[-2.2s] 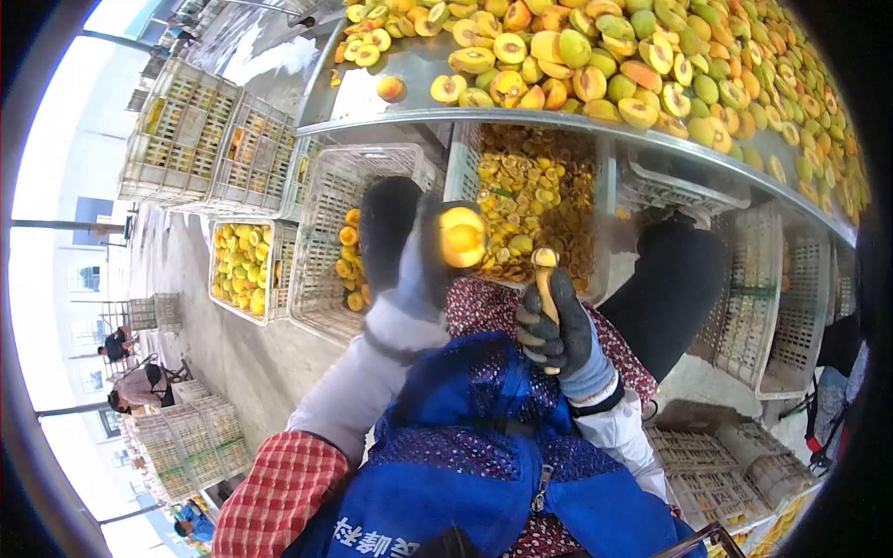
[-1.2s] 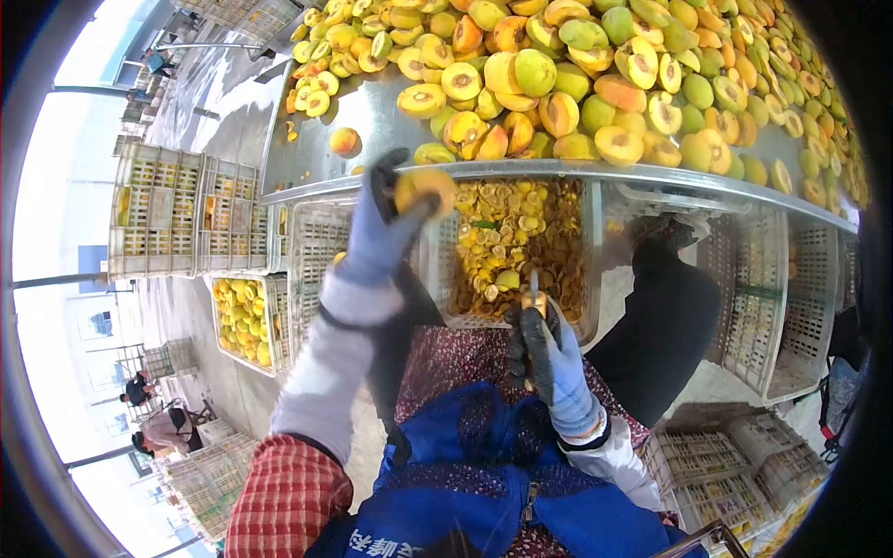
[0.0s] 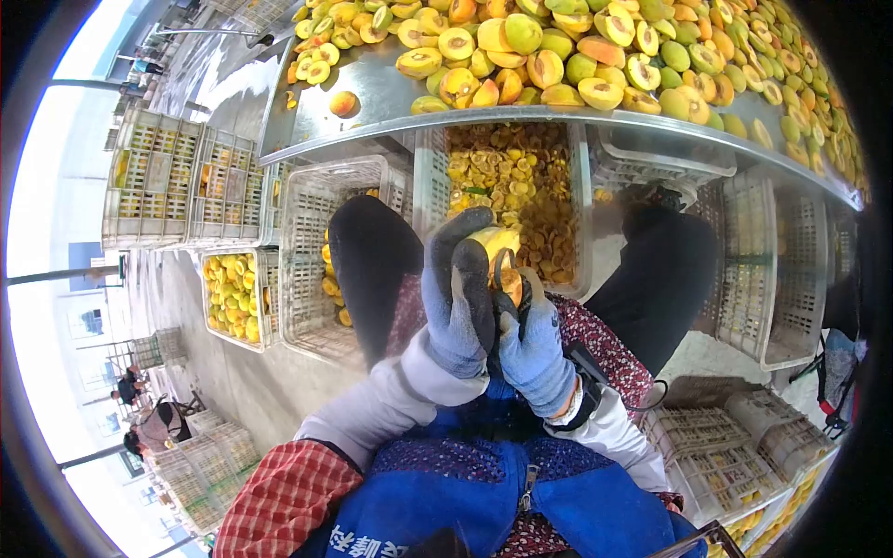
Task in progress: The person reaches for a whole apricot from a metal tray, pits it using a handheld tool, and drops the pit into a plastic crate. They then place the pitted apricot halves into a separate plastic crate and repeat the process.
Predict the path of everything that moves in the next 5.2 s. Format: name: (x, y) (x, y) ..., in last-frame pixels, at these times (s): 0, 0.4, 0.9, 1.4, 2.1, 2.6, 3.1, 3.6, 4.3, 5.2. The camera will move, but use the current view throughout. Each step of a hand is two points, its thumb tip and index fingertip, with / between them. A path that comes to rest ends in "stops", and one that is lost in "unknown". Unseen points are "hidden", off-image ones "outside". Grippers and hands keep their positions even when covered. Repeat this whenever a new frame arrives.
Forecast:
wooden-handled pitting tool: (508, 282) (520, 294) (516, 312) (526, 305) (523, 322) (531, 299) (539, 249) (528, 235) (544, 248) (509, 306)
yellow apricot half: (494, 248) (516, 259) (512, 255) (525, 264) (514, 267) hidden hidden hidden hidden hidden
small orange-red apricot half: (343, 103) (343, 103) (343, 103) (343, 103) (343, 103) (343, 103) (353, 107) (444, 142) (515, 240) (504, 267)
left hand: (467, 250)/(479, 222) (496, 249)/(507, 227) (529, 261)/(543, 236) (512, 242)/(530, 246) (520, 275)/(520, 241) (313, 219)/(289, 205) (360, 104)/(347, 87) (428, 126)/(448, 124) (506, 254)/(504, 209) (481, 257)/(501, 250)
right hand: (499, 316)/(520, 268) (508, 326)/(521, 277) (529, 299)/(502, 319) (539, 286)/(522, 320) (538, 303)/(514, 343) (541, 268)/(514, 290) (547, 227)/(525, 244) (534, 236)/(516, 243) (528, 272)/(520, 257) (496, 321)/(507, 290)

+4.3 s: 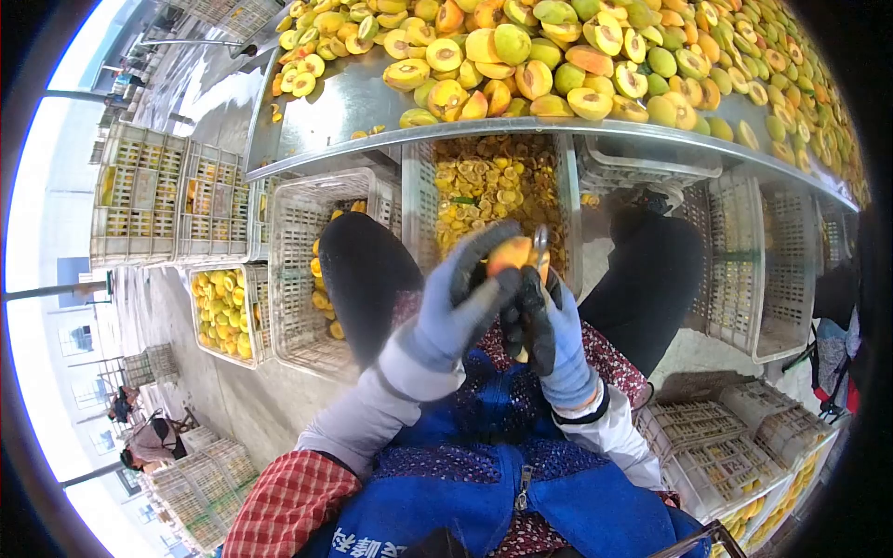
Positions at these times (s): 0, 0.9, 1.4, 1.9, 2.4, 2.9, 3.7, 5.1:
wooden-handled pitting tool: (539, 262) (507, 322) (507, 312) (518, 323) (515, 335) (516, 337) (495, 336) (515, 238)
small orange-red apricot half: (512, 257) (500, 283) (498, 287) (519, 297) (529, 296) (527, 296) (497, 296) hidden
green-yellow apricot half: (417, 120) (417, 120) (417, 120) (417, 120) (417, 120) (417, 120) (417, 120) (468, 198)
left hand: (504, 272)/(500, 227) (478, 274)/(496, 265) (468, 281)/(488, 260) (505, 281)/(520, 269) (524, 287)/(535, 271) (520, 278)/(541, 278) (491, 279)/(503, 274) (455, 179)/(457, 172)
right hand: (524, 287)/(515, 272) (495, 336)/(505, 307) (504, 337)/(517, 308) (507, 346)/(518, 306) (531, 318)/(505, 351) (531, 315)/(506, 353) (513, 322)/(490, 359) (512, 264)/(511, 236)

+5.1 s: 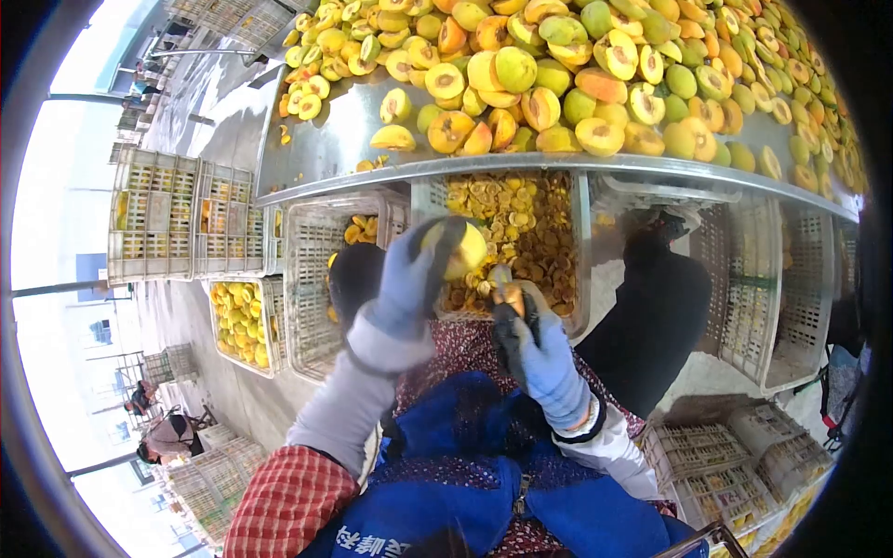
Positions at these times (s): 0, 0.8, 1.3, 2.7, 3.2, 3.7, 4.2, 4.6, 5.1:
wooden-handled pitting tool: (509, 294) (527, 327) (502, 357) (500, 394) (502, 400) (520, 377) (530, 323) (500, 311) (486, 348)
green-yellow apricot half: (465, 248) (494, 322) (490, 329) (509, 354) (495, 347) hidden hidden hidden hidden
golden apricot half: (393, 138) (393, 138) (393, 138) (393, 138) (393, 138) (393, 138) (406, 142) (457, 310) (444, 387)
left hand: (449, 232)/(455, 219) (468, 300)/(485, 275) (462, 313)/(490, 303) (512, 350)/(524, 342) (481, 325)/(506, 333) (318, 240)/(306, 228) (420, 149)/(403, 127) (446, 270)/(461, 258) (444, 315)/(466, 297)
right hand: (504, 322)/(506, 291) (503, 342)/(515, 317) (503, 380)/(518, 340) (517, 373)/(491, 408) (521, 379)/(481, 411) (539, 354)/(503, 388) (542, 301)/(516, 311) (508, 314)/(493, 321) (482, 375)/(500, 340)

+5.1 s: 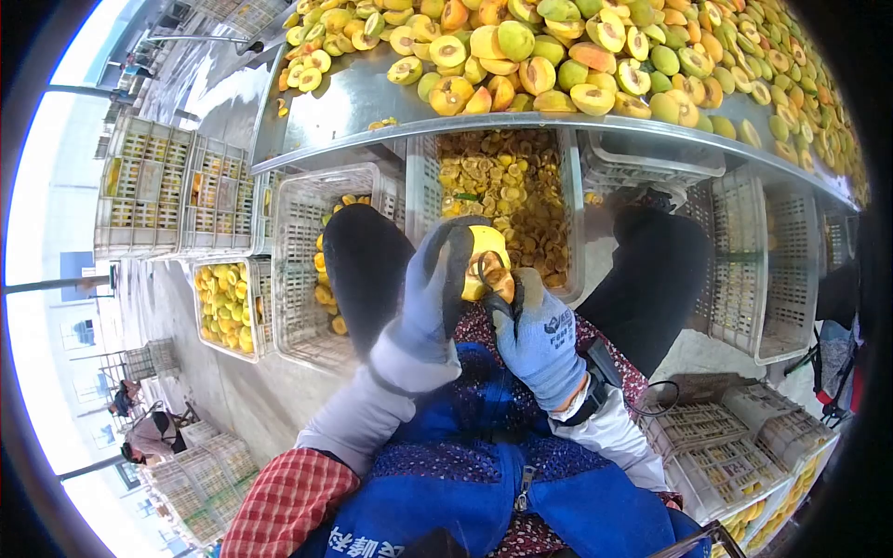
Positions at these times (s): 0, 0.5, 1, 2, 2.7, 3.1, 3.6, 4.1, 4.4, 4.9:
wooden-handled pitting tool: (498, 280) (505, 305) (514, 321) (542, 299) (526, 291) (511, 234) (497, 270) (515, 275) (518, 289) (524, 296)
golden apricot half: (483, 261) (489, 268) (510, 271) (468, 253) hidden hidden hidden hidden hidden hidden
large orange apricot half: (451, 95) (451, 95) (451, 95) (451, 95) (457, 88) (478, 190) (477, 243) (493, 248) (502, 251) (510, 254)
left hand: (459, 235)/(478, 225) (497, 261)/(499, 241) (523, 270)/(528, 244) (443, 217)/(462, 221) (458, 103)/(436, 77) (489, 183)/(477, 160) (464, 225)/(474, 211) (482, 243)/(478, 215) (505, 242)/(500, 222) (533, 252)/(532, 234)
right hand: (495, 310)/(512, 270) (491, 329)/(508, 292) (530, 303)/(506, 338) (557, 285)/(532, 312) (534, 260)/(509, 289) (519, 257)/(527, 222) (492, 301)/(507, 274) (504, 306)/(522, 267) (504, 315)/(519, 275) (506, 318)/(518, 286)

